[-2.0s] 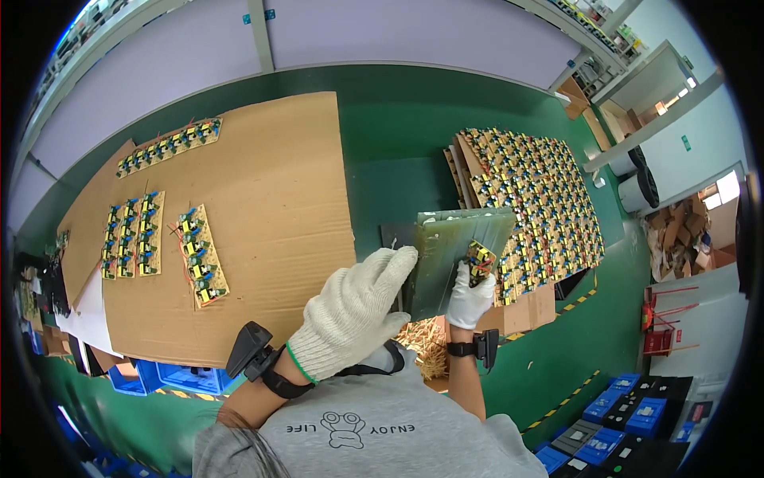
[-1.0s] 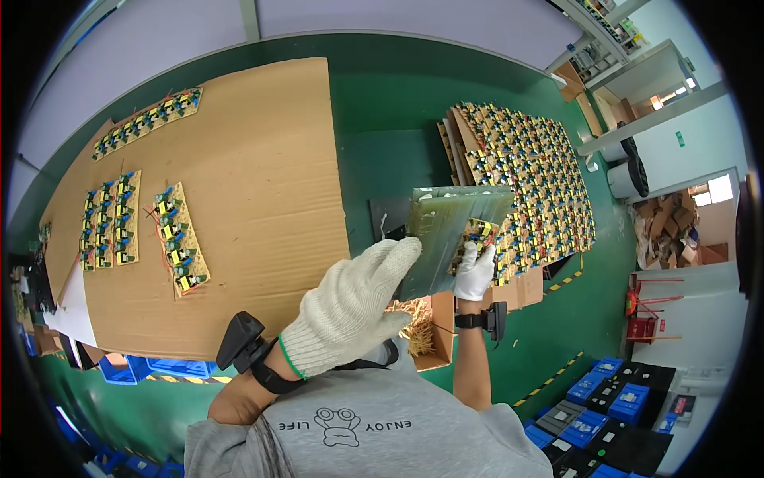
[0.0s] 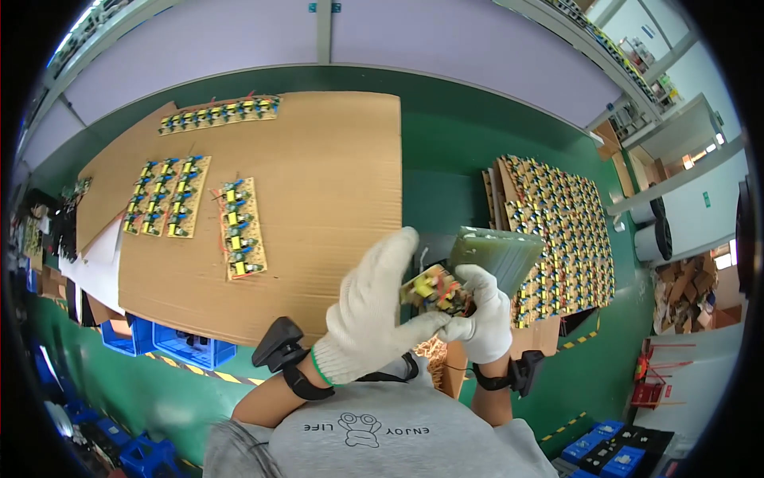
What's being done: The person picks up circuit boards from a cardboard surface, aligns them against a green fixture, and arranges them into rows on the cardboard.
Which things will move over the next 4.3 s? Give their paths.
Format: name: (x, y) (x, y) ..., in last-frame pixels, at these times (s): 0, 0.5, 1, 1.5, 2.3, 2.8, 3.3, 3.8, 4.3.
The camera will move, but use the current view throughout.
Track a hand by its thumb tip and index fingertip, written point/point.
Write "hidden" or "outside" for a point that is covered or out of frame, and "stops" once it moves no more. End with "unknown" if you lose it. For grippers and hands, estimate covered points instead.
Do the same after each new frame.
circuit board strip with yellow components: (436, 290) (382, 283) (310, 270) (219, 255) (237, 255) (233, 257) (228, 237) (231, 237) (238, 264)
small circuit board: hidden hidden hidden (268, 194) (314, 125) (293, 107) (265, 105) stops
small circuit board: hidden hidden hidden hidden hidden hidden hidden (217, 208) (264, 179)
left hand: (435, 317)/(423, 244) (349, 298)/(356, 247) (294, 292)/(279, 239) (229, 271)/(209, 223) (241, 279)/(228, 232) (238, 280)/(225, 233) (236, 261)/(195, 191) (233, 263)/(221, 216) (245, 278)/(247, 232)
right hand: (433, 333)/(467, 265) (500, 184)/(440, 183) (332, 237)/(328, 230) (282, 153)/(288, 175) (315, 147)/(328, 117) (296, 122)/(309, 98) (218, 199)/(234, 212) (245, 178)/(249, 204) (280, 160)/(286, 162)

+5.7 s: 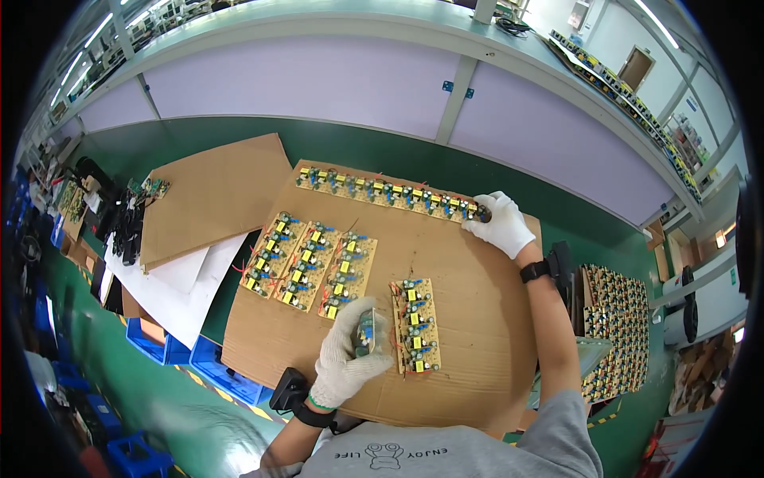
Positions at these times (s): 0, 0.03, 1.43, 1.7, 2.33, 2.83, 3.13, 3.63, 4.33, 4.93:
circuit board strip with yellow components: (368, 333) (366, 333) (410, 359) (412, 355) (408, 358) (400, 351) (396, 350) (397, 348) (392, 346) (514, 237)
small circuit board: hidden hidden (432, 341) (428, 342) (504, 256) (511, 232) (493, 222) stops
left hand: (380, 359)/(361, 297) (380, 359)/(357, 295) (416, 364)/(411, 332) (404, 365)/(405, 334) (416, 372)/(411, 331) (417, 367)/(396, 328) (416, 365)/(394, 328) (422, 371)/(398, 326) (412, 356)/(364, 294) (418, 355)/(352, 291)
right hand: (466, 227)/(478, 200) (465, 227)/(477, 200) (432, 315)/(429, 314) (424, 324)/(421, 314) (506, 236)/(519, 234) (497, 248)/(509, 223) (482, 238)/(497, 213) (484, 225)/(503, 198) (380, 338)/(398, 328) (516, 221)/(522, 231)

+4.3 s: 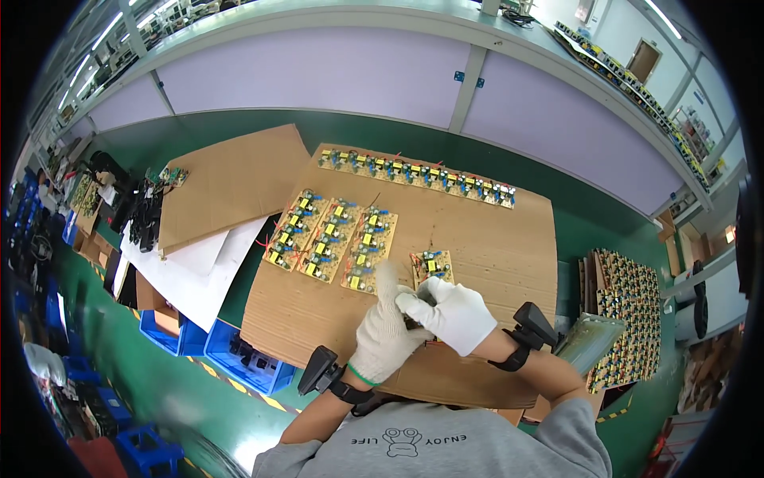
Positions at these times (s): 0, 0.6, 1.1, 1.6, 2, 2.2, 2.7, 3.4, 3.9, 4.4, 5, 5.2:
circuit board strip with yellow components: (413, 315) (527, 213) (533, 218) (529, 204) (523, 201) stops
circuit board strip with yellow components: (433, 287) (433, 287) (433, 287) (433, 287) (433, 287) (433, 287) (452, 302) (578, 370) (586, 355) (585, 354) (591, 369) (597, 373)
left hand: (431, 330)/(384, 265) (437, 327)/(374, 259) (434, 325)/(387, 266) (431, 324)/(383, 263) (427, 320)/(379, 261) (417, 311)/(375, 257) (414, 305)/(377, 256) (390, 297)/(357, 252) (477, 326)/(449, 278) (533, 359)/(536, 309) (565, 389)/(572, 350) (567, 388)/(570, 366)
right hand: (401, 307)/(417, 301) (528, 199)/(534, 210) (527, 233)/(536, 207) (522, 218)/(529, 195) (523, 206)/(536, 186) (486, 246)/(484, 242) (441, 290)/(441, 274) (576, 368)/(579, 368) (588, 355)/(589, 354) (590, 351)/(586, 351) (613, 377)/(597, 356) (617, 390)/(604, 362)

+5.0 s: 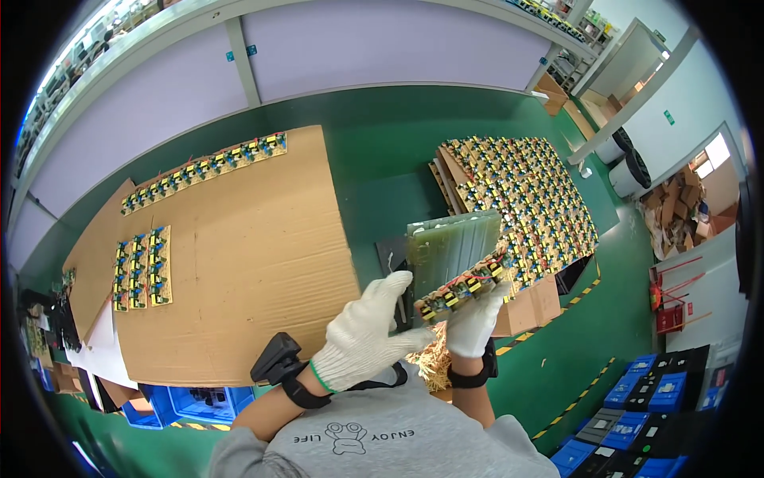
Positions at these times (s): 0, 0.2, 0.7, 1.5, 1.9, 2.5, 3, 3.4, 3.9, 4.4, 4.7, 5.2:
circuit board strip with yellow components: (463, 288) (449, 299) (425, 319) (471, 271) (472, 268) (476, 269) (479, 266) (465, 277) (343, 298) (269, 296) (248, 293) (241, 301)
left hand: (416, 330)/(402, 279) (415, 328)/(409, 299) (401, 328)/(402, 319) (384, 315)/(358, 248) (376, 307)/(347, 250) (379, 306)/(355, 250) (379, 317)/(352, 257) (375, 325)/(350, 263) (329, 330)/(316, 283) (256, 311)/(242, 274) (245, 313)/(223, 272) (253, 316)/(226, 277)
right hand: (508, 285)/(478, 265) (514, 304)/(478, 274) (439, 313)/(449, 301) (460, 278)/(468, 280) (462, 274)/(469, 277) (467, 274)/(473, 281) (474, 264)/(483, 273) (454, 282)/(464, 281) (354, 339)/(347, 251) (301, 175)/(285, 185) (267, 241)/(268, 264) (267, 230)/(271, 251)

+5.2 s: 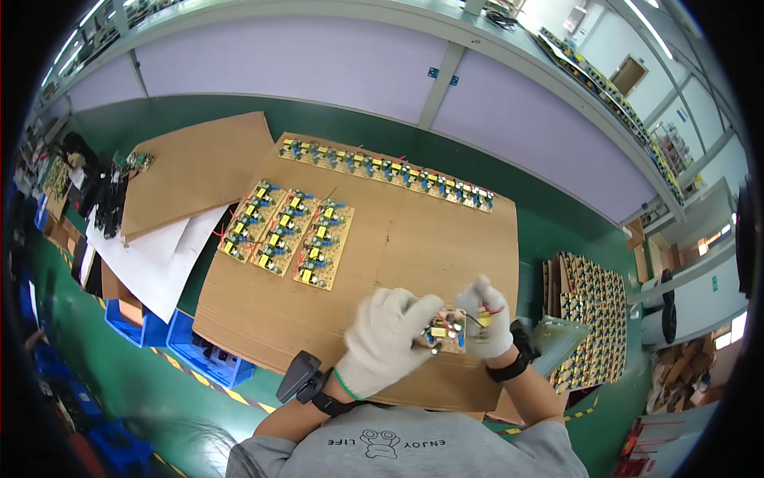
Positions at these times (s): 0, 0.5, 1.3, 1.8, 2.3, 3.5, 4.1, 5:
circuit board strip with yellow components: (438, 330) (415, 330) (411, 334) (408, 324) (420, 348) (255, 247) (238, 236) (255, 287)
small circuit board: (481, 320) (474, 290) (503, 205) stops
small circuit board: hidden hidden hidden hidden (441, 346) (451, 281) (330, 204) (316, 210)
left hand: (428, 343)/(433, 303) (405, 347)/(410, 311) (401, 349)/(405, 311) (405, 341)/(398, 300) (421, 352)/(409, 325) (262, 266)/(251, 237) (252, 249)/(241, 236) (265, 304)/(249, 277)
right hand: (477, 277)/(461, 293) (485, 270)/(499, 246) (496, 219)/(506, 193) (504, 217)/(498, 213) (420, 313)/(422, 321) (436, 308)/(459, 270) (326, 220)/(330, 208) (307, 237)/(316, 203)

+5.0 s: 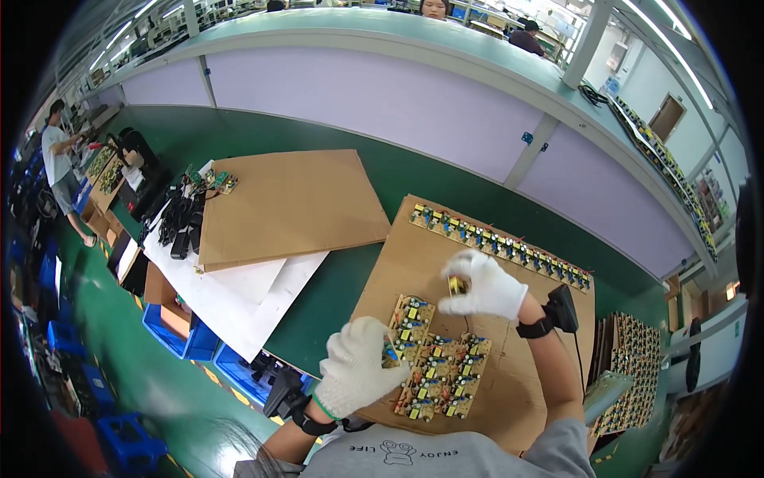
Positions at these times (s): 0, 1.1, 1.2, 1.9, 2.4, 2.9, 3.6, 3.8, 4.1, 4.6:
circuit board strip with yellow components: (390, 351) (399, 326) (410, 327) (407, 324) (384, 328) (386, 332) (422, 302) (421, 303) (467, 250) (465, 268)
small circuit board: (457, 284) (412, 236) stops
small circuit board: hidden hidden hidden (454, 281) (445, 268) (435, 241) stops
left hand: (401, 367)/(384, 341) (415, 341)/(376, 281) (416, 340)/(378, 278) (415, 325)/(383, 268) (407, 331)/(363, 283) (411, 338)/(359, 285) (429, 360)/(361, 293) (429, 359)/(358, 293) (418, 348)/(342, 295) (412, 345)/(344, 292)
right hand: (445, 307)/(448, 273) (398, 280)/(402, 301) (398, 285)/(401, 301) (453, 255)/(451, 263) (436, 284)/(448, 252) (418, 253)/(442, 237) (413, 321)/(415, 298) (428, 303)/(424, 277) (467, 255)/(473, 240) (461, 273)/(477, 254)

